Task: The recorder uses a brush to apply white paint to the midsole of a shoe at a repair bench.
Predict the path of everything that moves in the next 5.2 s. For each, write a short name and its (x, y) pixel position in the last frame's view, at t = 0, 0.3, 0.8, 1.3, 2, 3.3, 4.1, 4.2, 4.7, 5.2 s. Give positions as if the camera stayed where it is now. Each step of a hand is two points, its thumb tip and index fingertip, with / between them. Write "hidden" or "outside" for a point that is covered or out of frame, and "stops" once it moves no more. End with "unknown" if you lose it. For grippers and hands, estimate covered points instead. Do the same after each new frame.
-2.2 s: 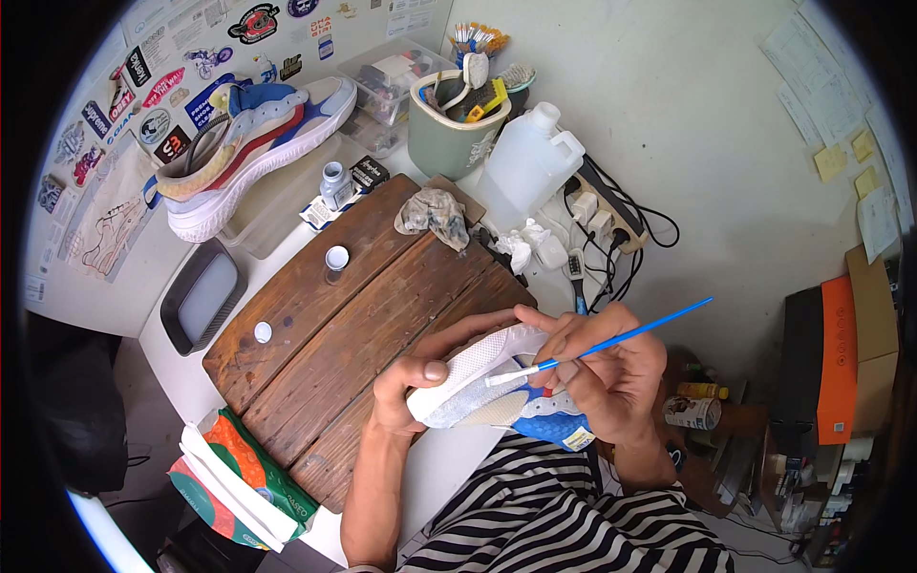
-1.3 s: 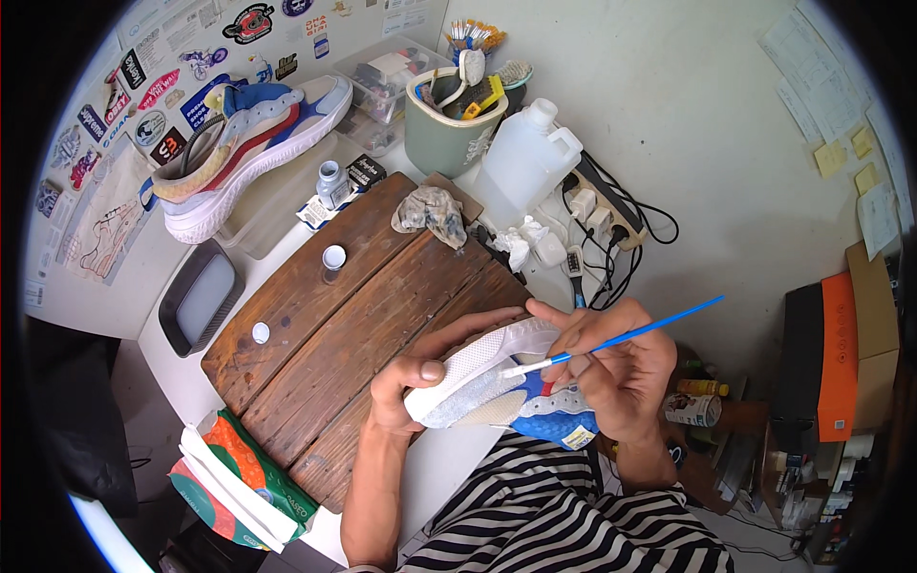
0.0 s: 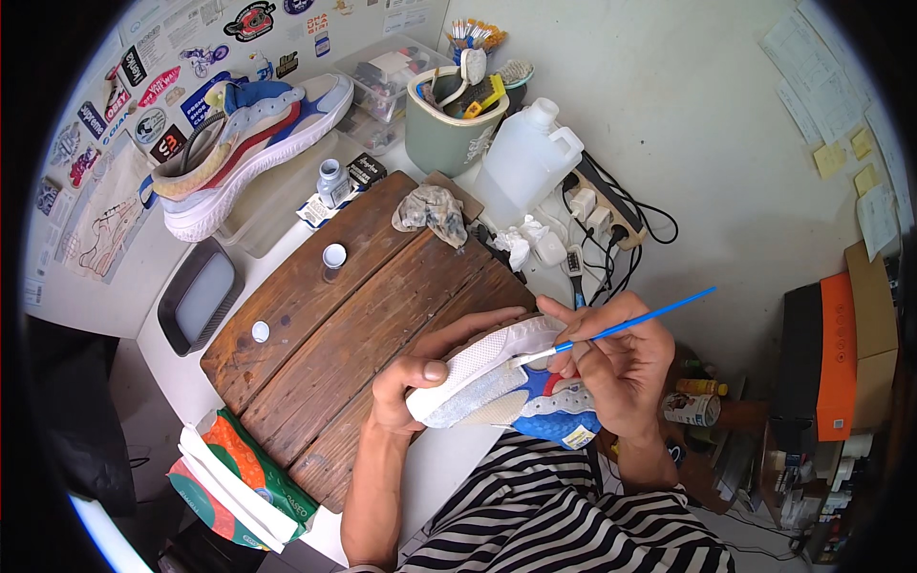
white, blue and red sneaker: (506, 385) (506, 385) (506, 385) (504, 384) (502, 363) (506, 346) (500, 355) stops
blue-handled paintbrush: (613, 329) (623, 334) (613, 341) (616, 366) (618, 307) (365, 170) (579, 294) (578, 295) (592, 292) (589, 295)
left hand: (437, 374)/(514, 311) (438, 375)/(514, 312) (438, 374)/(514, 311) (435, 371)/(511, 309) (419, 338)/(492, 294) (408, 311)/(474, 305) (405, 317)/(472, 309) (405, 318)/(473, 307) (405, 318)/(472, 309) (406, 323)/(469, 316)
right hand: (573, 347)/(574, 337) (584, 345)/(586, 331) (571, 358)/(572, 347) (570, 368)/(577, 359) (566, 321)/(567, 312) (353, 215)/(349, 208) (545, 320)/(542, 302) (543, 322)/(538, 305) (549, 317)/(548, 301) (549, 320)/(547, 305)

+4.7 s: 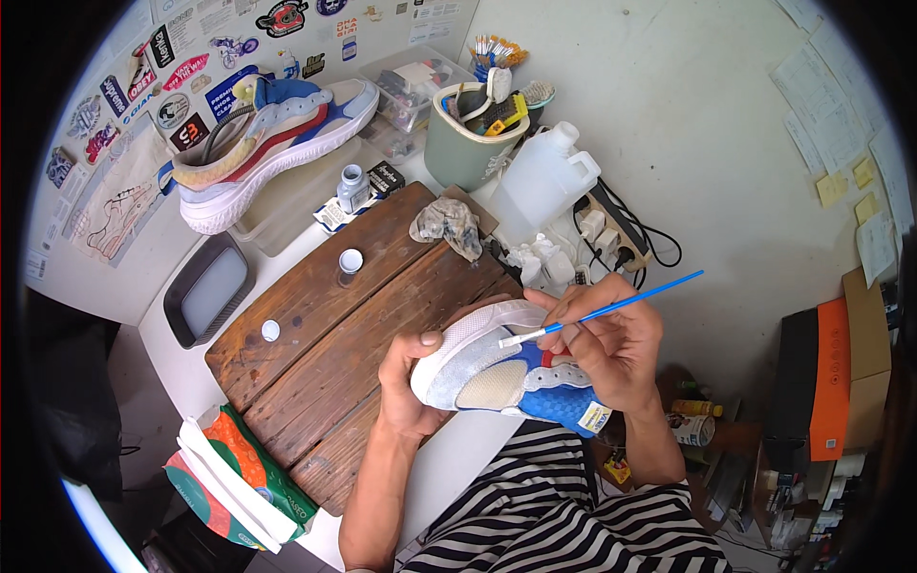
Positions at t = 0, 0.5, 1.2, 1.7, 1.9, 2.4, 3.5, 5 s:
blue-handled paintbrush: (603, 311) (601, 313) (604, 316) (598, 318) (609, 313) (612, 312) (366, 205) (586, 334)
left hand: (421, 327)/(483, 322) (420, 331)/(479, 329) (413, 332)/(475, 328) (409, 333)/(471, 329) (414, 333)/(476, 329) (400, 339)/(457, 331) (414, 337)/(471, 334) (424, 336)/(479, 315)
right hand: (562, 332)/(562, 318) (561, 335)/(561, 321) (557, 341)/(556, 327) (553, 339)/(550, 327) (565, 337)/(562, 326) (567, 335)/(565, 324) (362, 238)/(358, 231) (538, 355)/(541, 343)

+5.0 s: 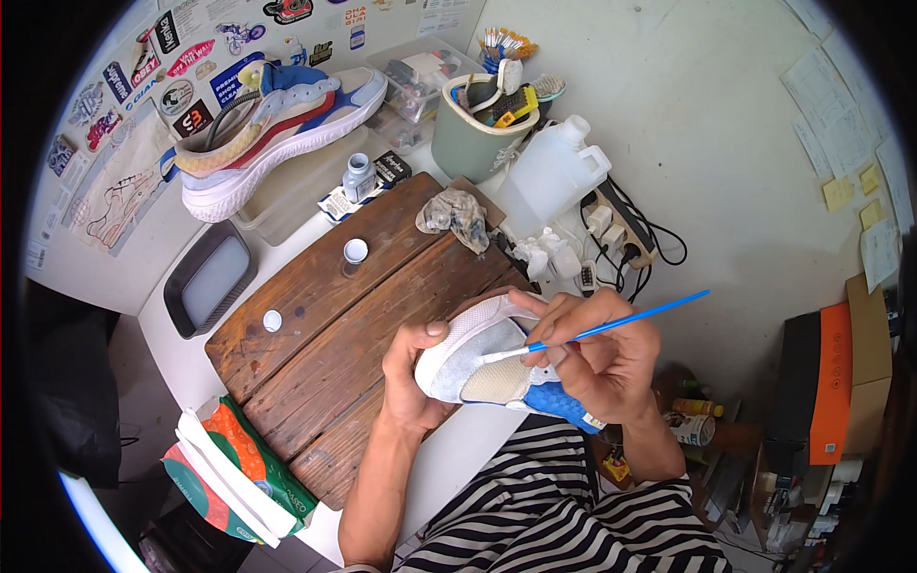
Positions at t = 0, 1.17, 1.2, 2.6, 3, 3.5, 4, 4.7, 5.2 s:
blue-handled paintbrush: (598, 329) (602, 330) (603, 327) (610, 324) (624, 315) (397, 189) (375, 197) (471, 188) (607, 319)
left hand: (433, 328)/(488, 308) (426, 324)/(483, 319) (425, 324)/(483, 320) (423, 319)/(487, 314) (427, 316)/(490, 311) (426, 319)/(488, 316) (413, 327)/(469, 325) (412, 327)/(469, 324) (420, 319)/(482, 318)
right hand: (549, 349)/(553, 337) (554, 349)/(561, 339) (555, 348)/(562, 339) (553, 341)/(558, 332) (569, 336)/(571, 324) (384, 226)/(378, 218) (368, 232)/(366, 223) (455, 206)/(451, 200) (571, 337)/(573, 320)

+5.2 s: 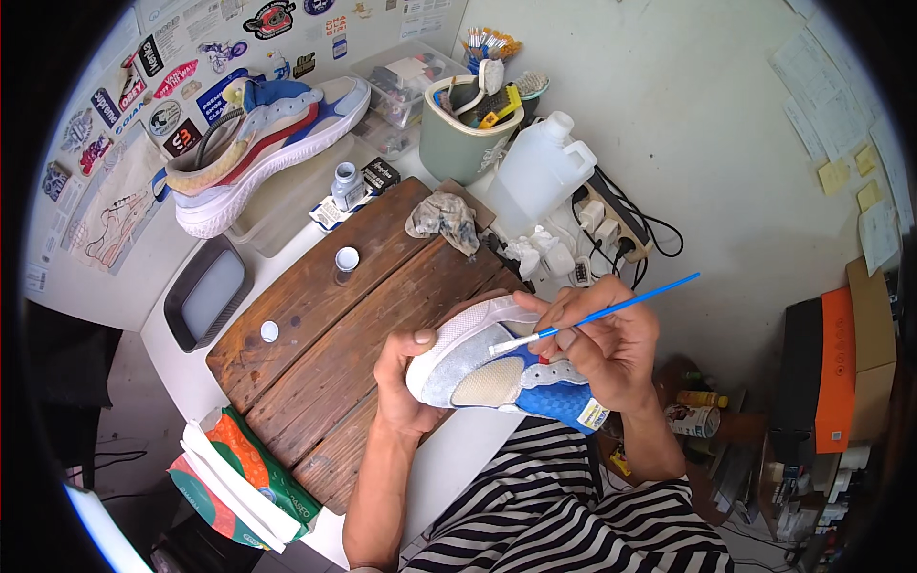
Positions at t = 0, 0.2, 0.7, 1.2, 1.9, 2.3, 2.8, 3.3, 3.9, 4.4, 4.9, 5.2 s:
blue-handled paintbrush: (595, 317) (595, 320) (603, 319) (594, 327) (587, 341) (611, 320) (591, 340) (585, 257) (359, 205) (429, 186) (600, 302) (595, 306)
right hand: (559, 336)/(560, 319) (563, 337)/(562, 325) (571, 332)/(570, 324) (552, 346)/(554, 334) (527, 363)/(531, 350) (563, 342)/(566, 331) (535, 363)/(537, 351) (550, 286)/(548, 267) (356, 240)/(354, 232) (419, 201)/(414, 196) (571, 314)/(571, 305) (564, 320)/(563, 314)

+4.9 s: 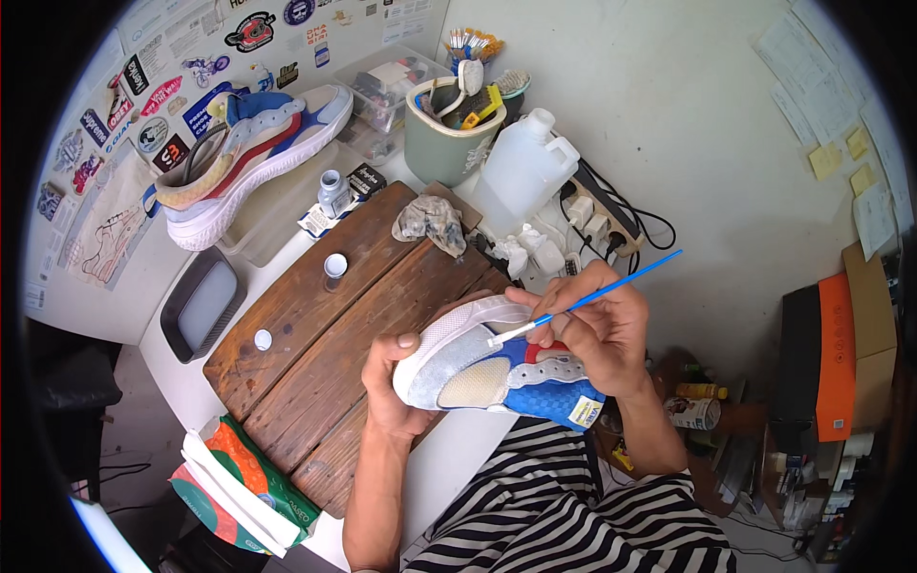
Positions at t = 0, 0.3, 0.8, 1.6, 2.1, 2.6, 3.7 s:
blue-handled paintbrush: (586, 299) (580, 304) (593, 299) (598, 311) (603, 316) (604, 321) (592, 314)
right hand: (557, 312)/(557, 303) (551, 319)/(548, 313) (555, 320)/(554, 306) (550, 332)/(550, 321) (554, 337)/(554, 326) (551, 343)/(553, 332) (542, 337)/(544, 325)

